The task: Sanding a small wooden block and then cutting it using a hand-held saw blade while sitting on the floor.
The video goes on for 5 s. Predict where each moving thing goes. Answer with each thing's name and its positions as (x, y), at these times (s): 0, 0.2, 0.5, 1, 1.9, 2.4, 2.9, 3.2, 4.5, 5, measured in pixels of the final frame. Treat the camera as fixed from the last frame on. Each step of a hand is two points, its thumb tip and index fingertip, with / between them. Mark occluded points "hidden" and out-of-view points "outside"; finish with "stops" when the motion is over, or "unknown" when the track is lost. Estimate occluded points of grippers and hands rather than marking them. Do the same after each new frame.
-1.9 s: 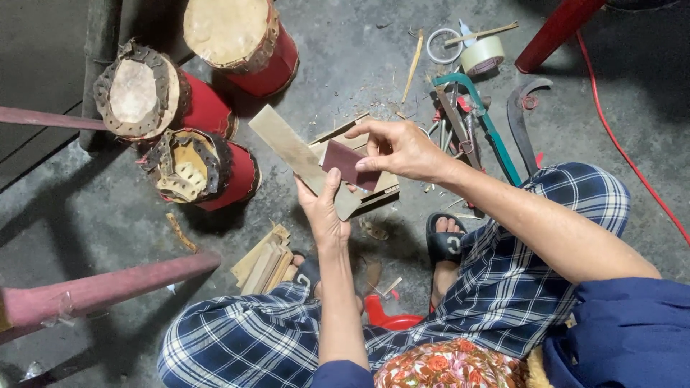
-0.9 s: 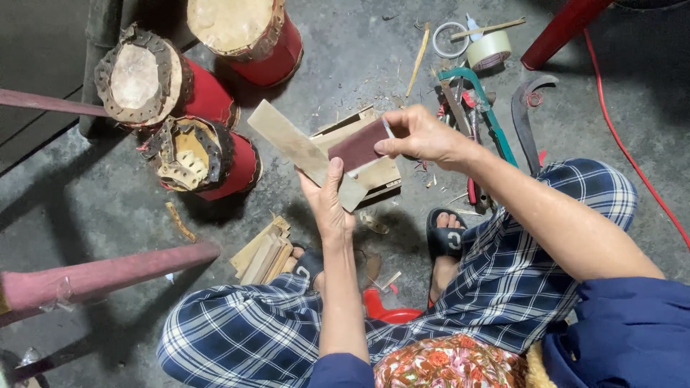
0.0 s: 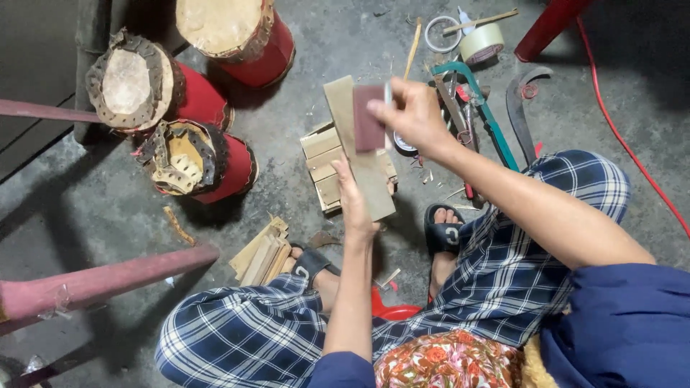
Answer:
flat wooden slat: (360, 153) (362, 154) (364, 152) (367, 155) (365, 158) (361, 155) (368, 155) (354, 159) (378, 164) (366, 163)
folded maroon sandpaper: (371, 117) (374, 114) (376, 107) (382, 96) (382, 96) (369, 120) (429, 30) (420, 52) (386, 82) (378, 100)
left hand: (327, 160)/(347, 142) (329, 164)/(353, 142) (340, 162)/(368, 146) (335, 166)/(357, 147) (339, 167)/(360, 148) (340, 164)/(363, 153) (368, 167)/(368, 145) (353, 166)/(369, 135) (390, 174)/(366, 136) (345, 157)/(347, 130)
right hand: (366, 110)/(378, 117) (369, 115)/(386, 120) (381, 98)/(398, 106) (376, 99)/(395, 104) (381, 90)/(396, 100) (368, 120)/(382, 124) (435, 21)/(441, 35) (427, 36)/(428, 46) (392, 70)/(375, 64) (383, 84)/(374, 80)

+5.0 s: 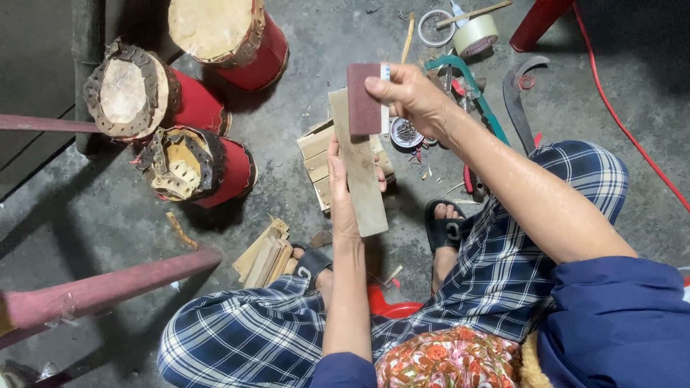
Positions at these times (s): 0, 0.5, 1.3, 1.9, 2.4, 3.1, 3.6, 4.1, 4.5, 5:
flat wooden slat: (358, 162) (354, 165) (348, 168) (357, 172) (356, 174) (357, 171) (356, 171) (348, 177) stops
folded maroon sandpaper: (368, 99) (355, 125) (356, 141) (357, 130) (355, 134) (362, 106) (362, 105) (351, 115) (346, 138) (350, 130)
left hand: (336, 157)/(338, 130) (333, 158)/(328, 133) (331, 158)/(325, 136) (339, 162)/(331, 140) (340, 162)/(331, 141) (335, 164)/(328, 141) (336, 165)/(330, 143) (329, 165)/(320, 144) (331, 161)/(323, 140) (324, 161)/(325, 136)
right hand: (371, 83)/(363, 80) (351, 133)/(348, 118) (350, 148)/(366, 132) (351, 131)/(370, 119) (353, 131)/(368, 117) (352, 122)/(366, 110) (350, 127)/(369, 117) (342, 136)/(358, 126) (345, 127)/(365, 112) (349, 116)/(361, 106)

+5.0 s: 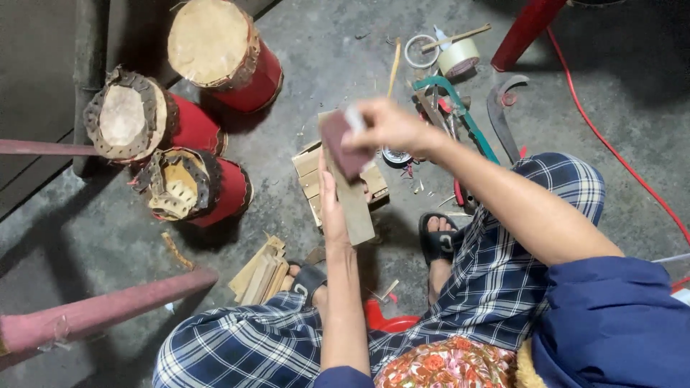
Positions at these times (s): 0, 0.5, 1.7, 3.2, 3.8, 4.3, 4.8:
flat wooden slat: (347, 183) (344, 182) (351, 174) (344, 172) (342, 177) (313, 172) (324, 172)
folded maroon sandpaper: (347, 142) (343, 146) (368, 89) (371, 79) (375, 80) (416, 149) (438, 188)
left hand: (322, 171)/(323, 148) (323, 171)/(321, 149) (332, 170)/(329, 146) (335, 168)/(328, 147) (325, 170)/(346, 155) (305, 170)/(305, 162) (314, 168)/(313, 158)
right hand: (346, 129)/(357, 119) (340, 131)/(354, 122) (364, 97)/(377, 94) (369, 89)/(372, 78) (368, 87)/(375, 84) unknown

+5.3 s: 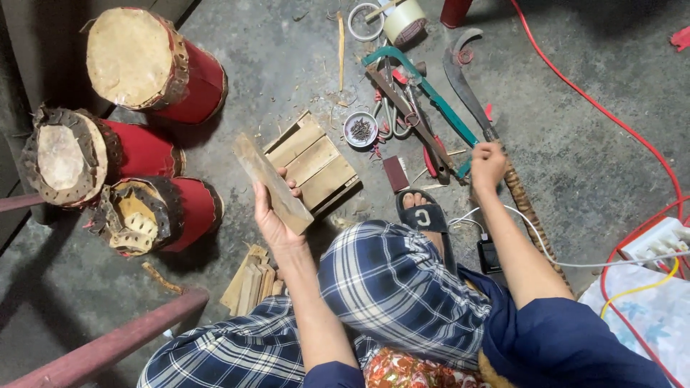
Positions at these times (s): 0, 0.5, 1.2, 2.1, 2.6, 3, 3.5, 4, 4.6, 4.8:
flat wooden slat: (273, 183) (274, 177) (271, 173) (293, 177) (289, 174) (272, 156) (267, 150) (271, 150) (280, 139) (280, 139)
curved billhook knife with long handle: (479, 116) (477, 114) (460, 113) (384, 92) (342, 99) (285, 125) (253, 170) (258, 163) (267, 149) (265, 140)
left hand: (258, 183)/(257, 172) (271, 183)/(257, 163) (269, 181)/(261, 159) (297, 186)/(290, 178) (287, 185)/(273, 182) (247, 155)/(251, 159) (226, 139)/(248, 144) (231, 137)/(252, 143) (247, 122)/(263, 131) (238, 121)/(254, 129)
right hand: (475, 149)/(473, 148) (492, 157)/(505, 149) (496, 160)/(504, 152) (426, 130)/(439, 124) (396, 116)/(407, 110) (376, 142)/(380, 131) (351, 183)/(337, 164) (348, 183)/(333, 166) (351, 182)/(338, 162) (350, 178)/(336, 158)

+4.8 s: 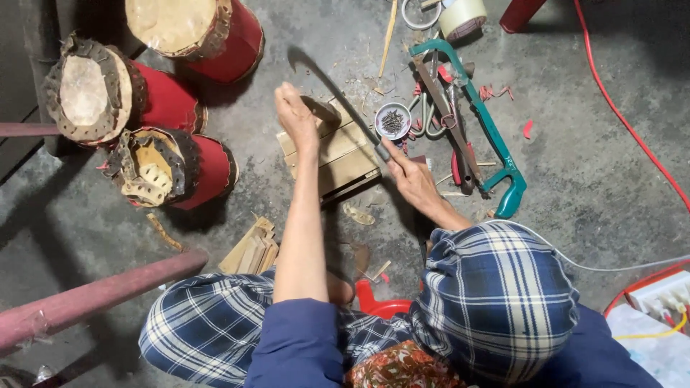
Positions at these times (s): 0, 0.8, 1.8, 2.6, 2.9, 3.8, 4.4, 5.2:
flat wooden slat: (320, 110) (317, 109) (316, 106) (322, 110) (309, 109) (306, 108) stops
curved billhook knife with long handle: (354, 114) (347, 120) (344, 107) (346, 116) (344, 116) (338, 117) (341, 110) (343, 108)
right hand: (389, 165)/(379, 142) (384, 163)/(371, 140) (387, 154)/(376, 128) (377, 159)/(369, 136) (383, 160)/(370, 138) (378, 161)/(367, 139) (382, 160)/(373, 136) (382, 161)/(372, 136)

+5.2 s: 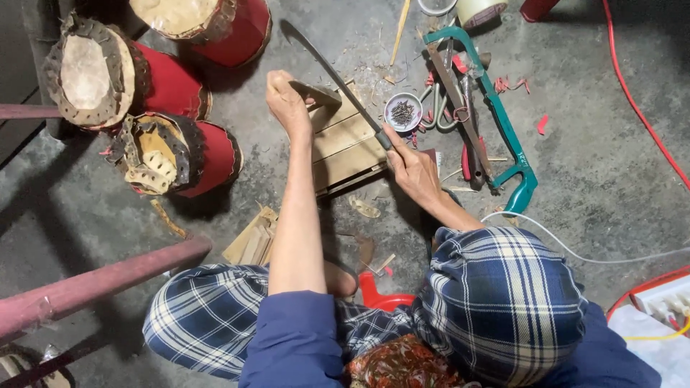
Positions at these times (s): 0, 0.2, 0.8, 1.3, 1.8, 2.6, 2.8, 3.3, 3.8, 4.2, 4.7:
flat wooden slat: (315, 94) (315, 96) (315, 93) (315, 95) (311, 95) (314, 98) (317, 97) (314, 95) (312, 96) (311, 99) (316, 122)
curved billhook knife with long handle: (353, 100) (362, 112) (352, 92) (349, 104) (349, 112) (349, 109) (351, 106) (352, 101) (353, 115) (354, 114) (373, 106)
left hand: (278, 76)/(293, 83) (276, 76)/(293, 84) (279, 76)/(294, 84) (280, 73)/(293, 80) (274, 76)/(289, 83) (277, 75)/(293, 81) (283, 75)/(297, 82) (280, 77)/(294, 81) (278, 79)/(292, 83) (275, 80)/(290, 84) (286, 111)/(297, 112)
right hand: (390, 155)/(382, 130) (392, 159)/(383, 135) (391, 152)/(384, 125) (390, 154)/(385, 128) (389, 155)/(381, 130) (391, 155)/(382, 129) (389, 158)/(382, 133) (392, 157)/(388, 129) (393, 158)/(388, 134) (393, 159)/(387, 134) (405, 163)/(400, 137)

